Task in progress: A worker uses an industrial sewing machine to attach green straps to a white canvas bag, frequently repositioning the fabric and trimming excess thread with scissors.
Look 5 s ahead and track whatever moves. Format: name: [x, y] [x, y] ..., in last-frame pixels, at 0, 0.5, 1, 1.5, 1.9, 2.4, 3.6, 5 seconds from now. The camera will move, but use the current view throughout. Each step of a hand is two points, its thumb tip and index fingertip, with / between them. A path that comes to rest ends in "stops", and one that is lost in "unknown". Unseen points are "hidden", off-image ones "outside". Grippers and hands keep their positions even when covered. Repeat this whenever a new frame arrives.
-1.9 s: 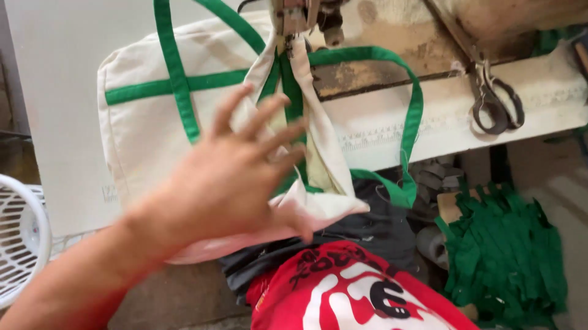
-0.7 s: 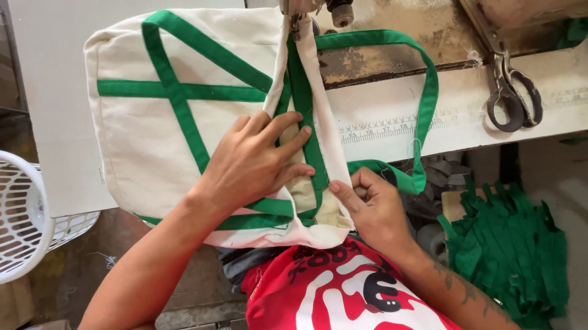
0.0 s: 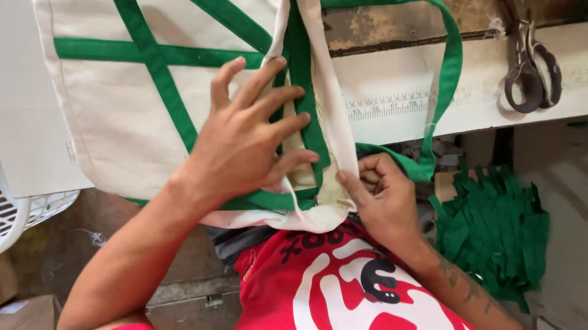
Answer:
white canvas bag with green straps: [188, 101] [190, 106] [192, 106] [190, 102] [184, 98] [184, 99] [180, 93] [185, 83]
left hand: [325, 155]/[303, 123] [317, 160]/[306, 139] [287, 160]/[285, 104] [309, 125]/[297, 99] [315, 140]/[306, 98] [315, 142]/[314, 97] [302, 119]/[295, 73] [322, 195]/[322, 189]
right hand: [341, 175]/[356, 182] [344, 174]/[349, 191] [331, 184]/[325, 200] [332, 191]/[350, 210] [335, 196]/[335, 207] [343, 199]/[341, 212] [308, 133]/[298, 59] [401, 131]/[389, 138]

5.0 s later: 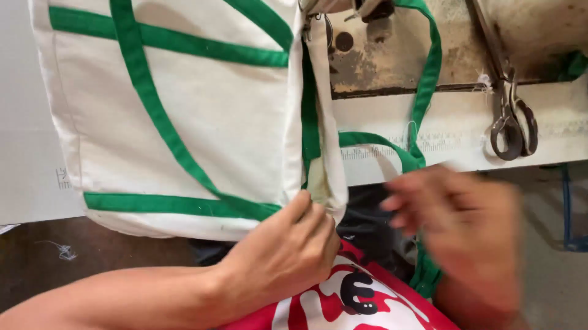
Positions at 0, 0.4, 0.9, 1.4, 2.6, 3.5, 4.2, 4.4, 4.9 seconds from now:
white canvas bag with green straps: [193, 115] [200, 115] [189, 113] [189, 113] [185, 109] [186, 105] [183, 103] [185, 102] [183, 94]
left hand: [324, 232]/[324, 225] [340, 200]/[329, 183] [309, 172]/[306, 160] [307, 176]/[309, 161] [309, 180]/[318, 154] [308, 163]/[299, 127] [308, 152]/[297, 131] [308, 154]/[307, 125] [300, 151]/[312, 124]
right hand: [405, 178]/[392, 181] [341, 182]/[348, 207] [348, 180]/[362, 210] [315, 201]/[323, 202] [321, 144]/[318, 107] [313, 173]/[321, 105] [315, 171]/[310, 120] [314, 172]/[313, 113] [316, 168]/[312, 108]

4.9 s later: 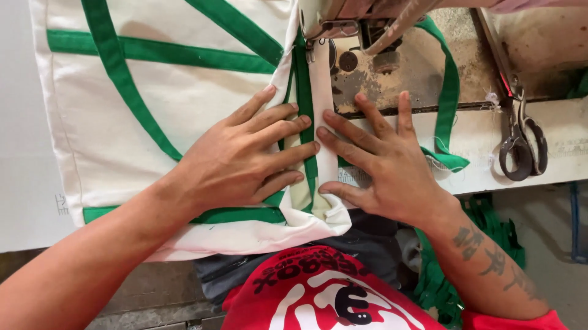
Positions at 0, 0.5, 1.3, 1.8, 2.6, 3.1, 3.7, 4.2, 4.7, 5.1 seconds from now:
white canvas bag with green straps: [184, 119] [179, 97] [167, 40] [196, 86] [191, 93] [184, 102] [181, 99] stops
left hand: [304, 175]/[316, 147] [300, 150]/[315, 121] [284, 142]/[296, 112] [338, 247]/[329, 213] [316, 135]/[305, 120] [305, 149]/[306, 119] [302, 148]/[310, 113] [307, 149]/[313, 109] [306, 150]/[309, 113] [306, 151]/[311, 109]
right hand: [320, 189]/[316, 130] [319, 169]/[313, 107] [318, 129]/[319, 64] [318, 117]/[323, 50] [325, 161]/[348, 154] [336, 162]/[341, 166] [325, 166]/[326, 170] [332, 163]/[333, 179] [326, 151]/[321, 112] [324, 150]/[317, 110]

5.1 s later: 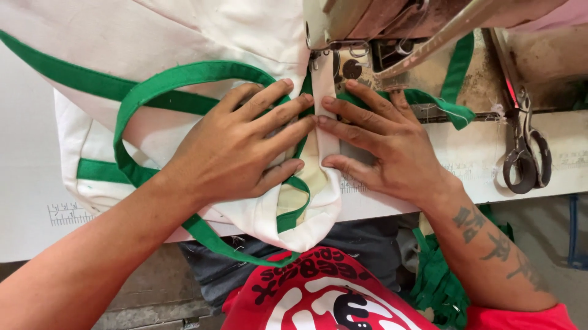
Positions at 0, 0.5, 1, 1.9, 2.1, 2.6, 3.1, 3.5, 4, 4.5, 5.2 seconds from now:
white canvas bag with green straps: [179, 105] [178, 77] [171, 56] [186, 74] [179, 61] [180, 58] [171, 62] [170, 117] [182, 69] [151, 120] [125, 117]
left hand: [306, 162]/[312, 119] [301, 141]/[310, 102] [298, 113]/[308, 78] [320, 137]/[321, 132] [315, 117]/[300, 93] [309, 122]/[311, 85] [309, 191]/[308, 126] [331, 237]/[326, 251] [315, 122]/[330, 118] [298, 175]/[289, 165] [292, 190]/[298, 153]
right hand: [324, 159]/[317, 119] [320, 141]/[317, 99] [318, 117]/[316, 76] [324, 110]/[321, 92] [321, 112]/[322, 93] [486, 82]/[511, 64] unknown

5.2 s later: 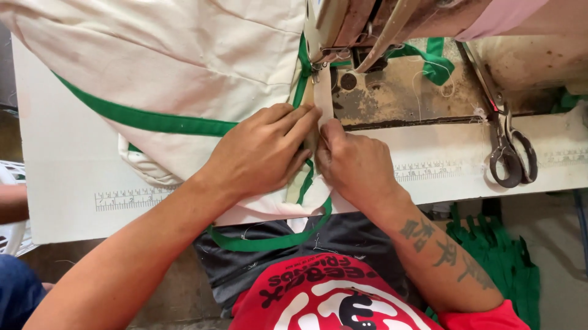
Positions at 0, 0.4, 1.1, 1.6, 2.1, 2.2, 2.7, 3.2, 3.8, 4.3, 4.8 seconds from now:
white canvas bag with green straps: [188, 87] [190, 93] [193, 94] [194, 80] [204, 84] [191, 109] [181, 86] [182, 71] [174, 86] [173, 97] [171, 97]
left hand: [313, 147]/[318, 115] [313, 149]/[314, 117] [310, 151]/[316, 120] [303, 133]/[313, 103] [307, 187]/[293, 183] [310, 206]/[310, 209] [329, 153]/[337, 145] [315, 121]/[331, 123] [312, 147]/[322, 132] [310, 151]/[314, 129] [312, 149]/[321, 128]
right hand: [323, 145]/[329, 137] [323, 138]/[319, 110] [318, 140]/[317, 110] [318, 124]/[316, 90] [321, 111]/[319, 77] [334, 109]/[325, 81] [340, 170]/[323, 160] [338, 175]/[321, 163] [328, 173]/[318, 162] [323, 164]/[316, 143] [341, 167]/[319, 144]

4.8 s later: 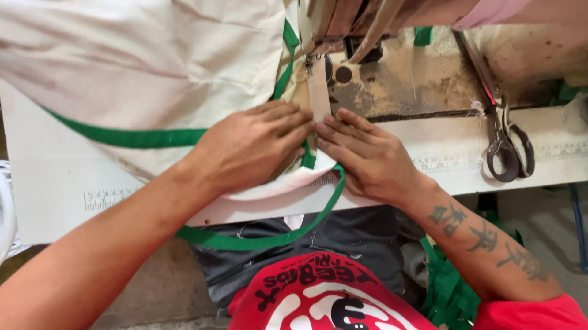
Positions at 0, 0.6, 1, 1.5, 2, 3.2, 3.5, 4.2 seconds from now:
white canvas bag with green straps: [161, 87] [166, 71] [155, 56] [159, 127] [162, 102] [159, 89] [156, 79] [164, 79]
left hand: [307, 142]/[317, 121] [301, 128]/[312, 102] [301, 116]/[311, 86] [318, 204]/[318, 205] [293, 136]/[311, 107] [301, 63]/[301, 27] [298, 49]/[299, 12] [337, 153]/[344, 145]
right hand: [337, 161]/[315, 137] [340, 137]/[313, 121] [338, 121]/[309, 104] [330, 155]/[319, 134] [333, 159]/[317, 140] [335, 148]/[318, 134] [331, 134]/[316, 120] [329, 151]/[322, 128]

